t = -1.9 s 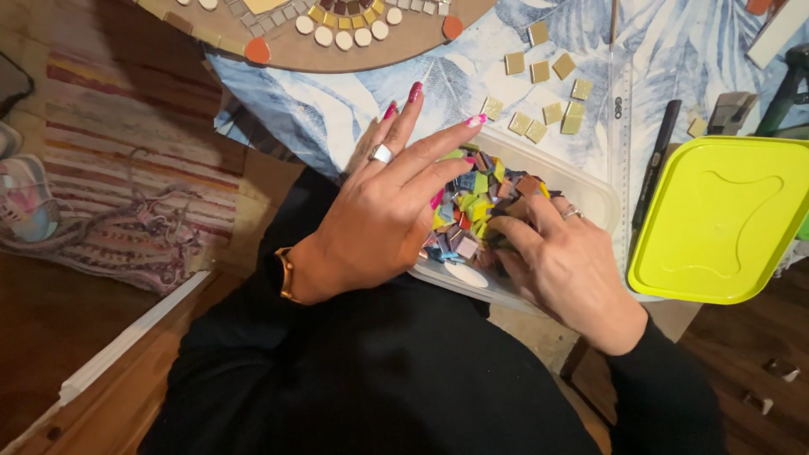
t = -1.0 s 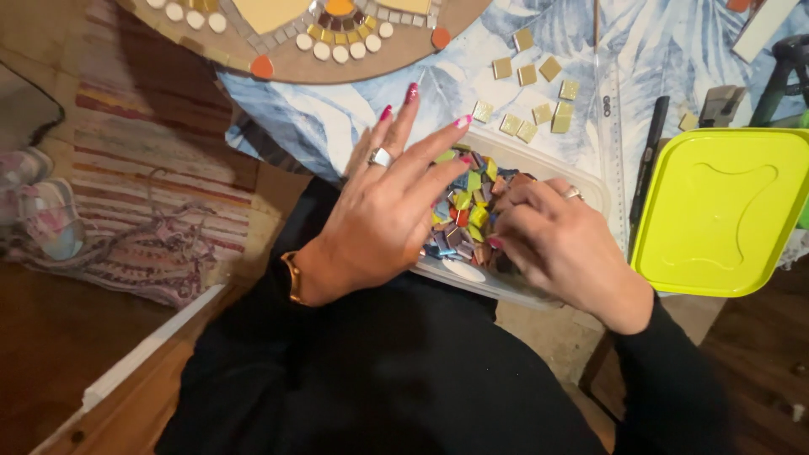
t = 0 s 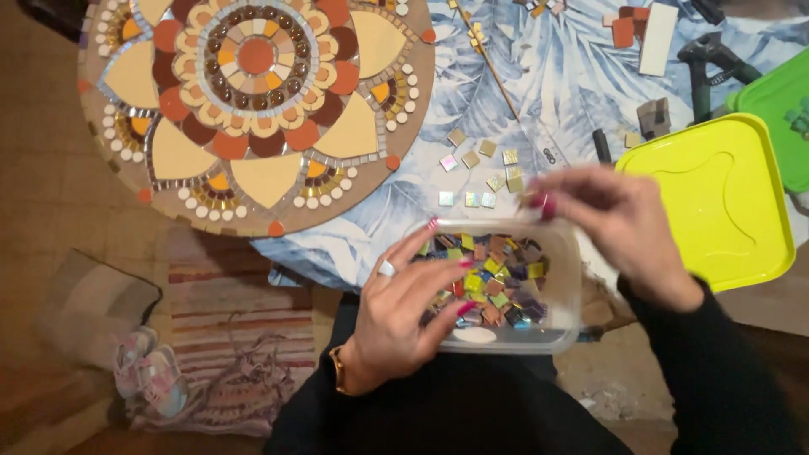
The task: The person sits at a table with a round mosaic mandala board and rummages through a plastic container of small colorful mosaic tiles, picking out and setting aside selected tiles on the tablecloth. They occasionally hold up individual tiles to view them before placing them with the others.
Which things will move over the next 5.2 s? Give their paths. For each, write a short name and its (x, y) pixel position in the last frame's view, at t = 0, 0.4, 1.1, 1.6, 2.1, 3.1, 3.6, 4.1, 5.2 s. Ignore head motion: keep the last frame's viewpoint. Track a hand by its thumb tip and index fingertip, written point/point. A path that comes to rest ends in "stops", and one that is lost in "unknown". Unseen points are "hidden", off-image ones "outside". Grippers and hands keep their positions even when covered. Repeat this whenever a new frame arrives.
small gold iridescent square tile: (526, 200) (478, 136) (478, 126) stops
small gold iridescent square tile: hidden hidden hidden hidden hidden (514, 141) (483, 119) stops
left hand: (473, 301)/(467, 274) (482, 313)/(488, 288) (479, 294)/(483, 277) (464, 322)/(456, 322) (466, 319)/(452, 323) (387, 327)/(395, 270) (359, 250)/(379, 230) (365, 238)/(381, 226) (365, 237)/(382, 228)
right hand: (547, 205)/(535, 183) (484, 125)/(481, 126) (685, 234)/(688, 224) (611, 198)/(590, 169) (586, 302)/(551, 271) (517, 157)/(529, 134) (512, 127)/(501, 111) (515, 130)/(496, 119) (466, 151)/(443, 134)

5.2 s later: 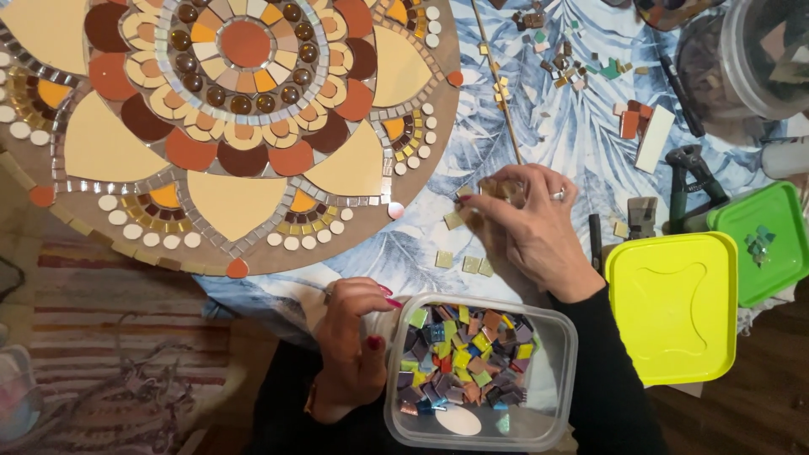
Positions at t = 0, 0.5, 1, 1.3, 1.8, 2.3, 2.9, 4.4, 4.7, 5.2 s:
left hand: (383, 331)/(392, 307) (386, 329)/(392, 308) (383, 327)/(390, 308) (362, 331)/(373, 302) (349, 352)/(366, 320) outside/(32, 349) (203, 366)/(185, 286) (337, 325)/(334, 280) (342, 324)/(334, 278) (345, 319)/(334, 273)
right hand: (483, 222)/(464, 202) (486, 236)/(488, 228) (510, 223)/(499, 212) (514, 233)/(493, 201) (527, 223)/(498, 208) (538, 216)/(501, 202) (540, 207)/(505, 197) (521, 208)/(506, 194) (508, 219)/(490, 194) (483, 198)/(433, 157)

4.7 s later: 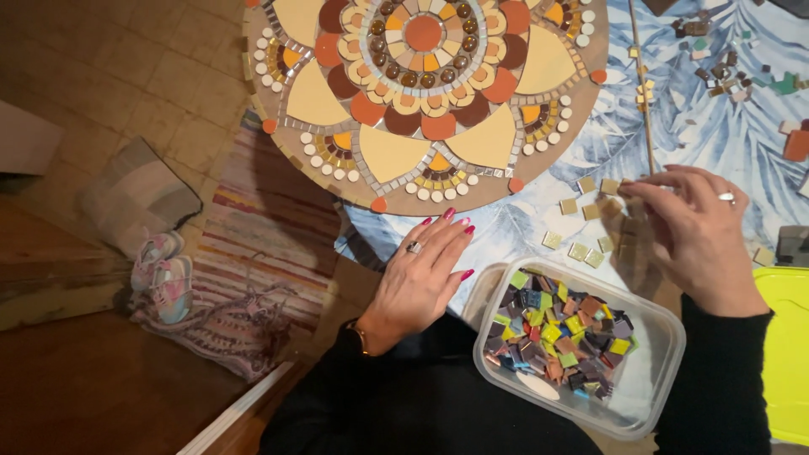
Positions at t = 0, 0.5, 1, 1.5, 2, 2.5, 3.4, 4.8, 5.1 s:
left hand: (465, 273)/(469, 230) (468, 270)/(471, 225) (468, 269)/(471, 225) (470, 271)/(473, 226) (468, 274)/(474, 228) (500, 312)/(505, 279) (548, 392)/(557, 308) (582, 357)/(606, 339) (565, 352)/(594, 334)
right hand: (641, 221)/(627, 192) (615, 199)/(574, 151) (622, 207)/(567, 152) (616, 198)/(568, 154) (625, 194)/(572, 154) (664, 312)/(755, 266) (661, 365)/(684, 335) (599, 346)/(598, 326) (608, 357)/(605, 338)

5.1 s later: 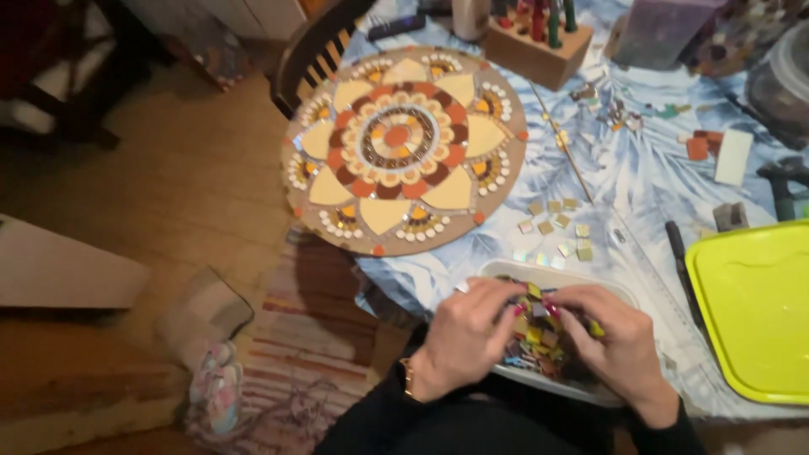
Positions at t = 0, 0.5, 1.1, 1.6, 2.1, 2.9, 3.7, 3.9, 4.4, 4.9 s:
small gold square tile: hidden hidden (526, 325) (546, 324) (537, 314) (578, 319) (571, 221) stops
left hand: (512, 307)/(526, 287) (476, 301)/(477, 281) (500, 308)/(506, 297) (540, 310)/(539, 344) (535, 318)/(539, 337) (532, 327)/(534, 325) (485, 294)/(492, 283) (477, 279)/(487, 273) (491, 289)/(491, 279) (488, 294)/(489, 284)
right hand: (562, 319)/(552, 302) (563, 337)/(556, 326) (525, 335)/(535, 315) (543, 336)/(552, 317) (538, 343)/(547, 333) (623, 322)/(624, 320) (578, 221)/(578, 213) (605, 218)/(595, 212) (666, 286)/(666, 270) (637, 310)/(631, 299)

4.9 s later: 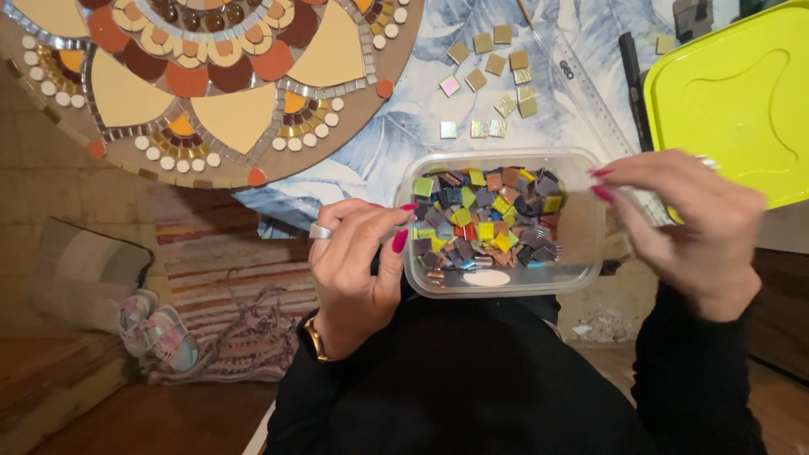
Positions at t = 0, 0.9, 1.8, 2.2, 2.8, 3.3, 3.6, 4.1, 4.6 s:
left hand: (410, 236)/(409, 214) (404, 242)/(407, 222) (409, 246)/(412, 226) (404, 249)/(409, 230) (406, 250)/(413, 233) (403, 254)/(411, 236) (420, 264)/(426, 239) (406, 262)/(421, 235) (406, 261)/(421, 232)
right hand: (606, 188)/(601, 176) (533, 237)/(514, 217) (554, 240)/(537, 230) (539, 240)/(526, 221) (464, 243)/(457, 236) (496, 252)/(507, 248) (464, 274)/(450, 260) (525, 275)/(514, 254) (484, 264)/(436, 236)

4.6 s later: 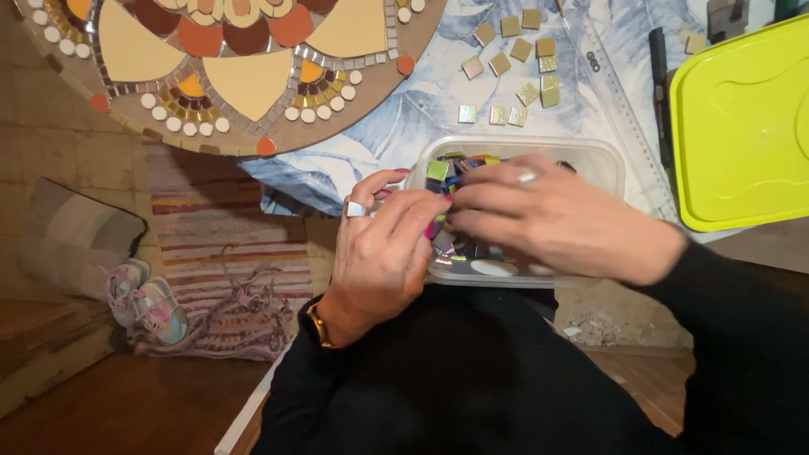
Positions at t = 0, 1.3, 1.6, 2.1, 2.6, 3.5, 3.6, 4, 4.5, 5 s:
left hand: (427, 232)/(447, 203) (422, 236)/(433, 199) (421, 234)/(431, 200) (418, 235)/(432, 200) (418, 236)/(432, 200) (418, 237)/(426, 199) (418, 234)/(425, 199) (421, 234)/(429, 196) (413, 227)/(429, 194) (408, 231)/(424, 194)
right hand: (503, 244)/(458, 211) (569, 257)/(533, 230) (582, 255)/(545, 232) (537, 231)/(509, 200) (528, 212)/(526, 195) (526, 256)/(488, 226) (537, 261)/(497, 229) (570, 273)/(534, 242) (575, 277)/(539, 254) (496, 225)/(469, 172)

